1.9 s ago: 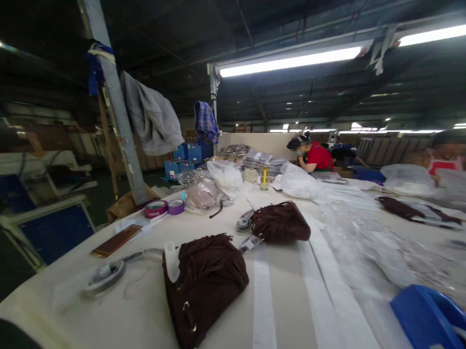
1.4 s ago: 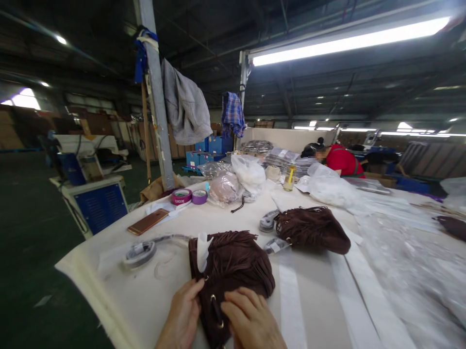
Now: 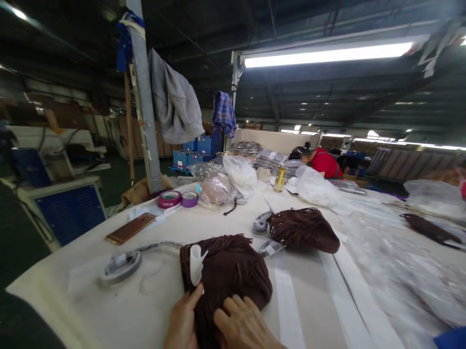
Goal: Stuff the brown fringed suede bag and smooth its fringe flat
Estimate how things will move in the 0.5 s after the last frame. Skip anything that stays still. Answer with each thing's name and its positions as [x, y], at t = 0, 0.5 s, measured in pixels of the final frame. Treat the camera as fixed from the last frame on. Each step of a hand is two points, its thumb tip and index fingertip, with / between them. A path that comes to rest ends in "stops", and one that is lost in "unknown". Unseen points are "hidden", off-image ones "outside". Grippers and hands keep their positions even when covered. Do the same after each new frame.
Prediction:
right hand: [218, 332]/[218, 321] [235, 318]/[233, 302]

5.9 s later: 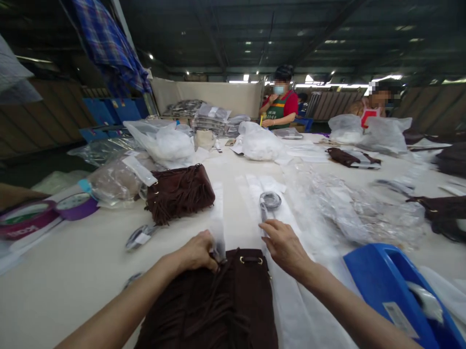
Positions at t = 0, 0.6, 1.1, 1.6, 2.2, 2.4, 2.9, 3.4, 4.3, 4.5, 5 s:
brown fringed suede bag: [211, 308] [204, 344] [209, 341] [197, 344] [201, 326] [201, 331] outside outside outside outside outside
left hand: [217, 268]/[220, 252] [194, 278]/[209, 271] [210, 296]/[222, 294] outside [269, 347]/outside [245, 348]/outside outside outside outside outside outside
right hand: [268, 234]/[259, 226] [223, 278]/[209, 270] [278, 271]/[257, 267] [254, 264]/[245, 261] [251, 257]/[246, 256] [262, 266]/[250, 259] [287, 277]/[274, 278] outside outside outside [304, 334]/[300, 313]

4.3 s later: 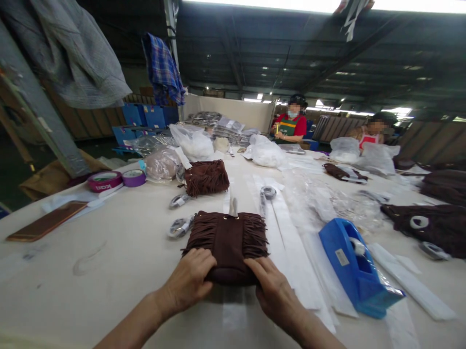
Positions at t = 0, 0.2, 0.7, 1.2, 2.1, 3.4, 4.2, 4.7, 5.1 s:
brown fringed suede bag: [226, 247] [229, 237] [228, 236] [223, 229] [224, 238] [221, 241] [224, 238] [224, 238] [220, 238]
left hand: [203, 283]/[214, 275] [221, 250]/[218, 246] [217, 234]/[214, 230] [204, 218]/[198, 218] [200, 237]/[199, 233] [195, 250]/[190, 232] [228, 245]/[230, 249] [228, 256]/[228, 258] [222, 268]/[230, 255]
right hand: [266, 285]/[244, 260] [271, 251]/[255, 236] [281, 237]/[281, 233] [254, 230]/[254, 225] [254, 232]/[252, 231] [251, 251]/[251, 250] [254, 252]/[248, 244] [257, 256]/[256, 250] [258, 258]/[254, 249]

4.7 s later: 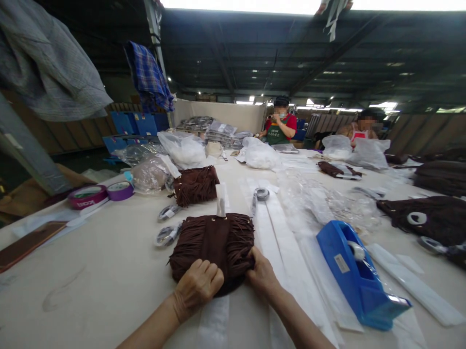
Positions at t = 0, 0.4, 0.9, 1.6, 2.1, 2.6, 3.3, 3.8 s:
left hand: [218, 274]/[219, 276] [212, 289]/[221, 272] [204, 295]/[213, 278] [168, 280]/[187, 255] [210, 267]/[217, 249] [210, 264]/[214, 248] [207, 293]/[219, 266] [204, 284]/[219, 268]
right hand: [251, 270]/[249, 263] [252, 272]/[248, 262] [220, 269]/[215, 253] [217, 271]/[213, 255] [221, 266]/[221, 245] [244, 242]/[252, 232] [226, 276]/[222, 256] [232, 336]/[218, 319]

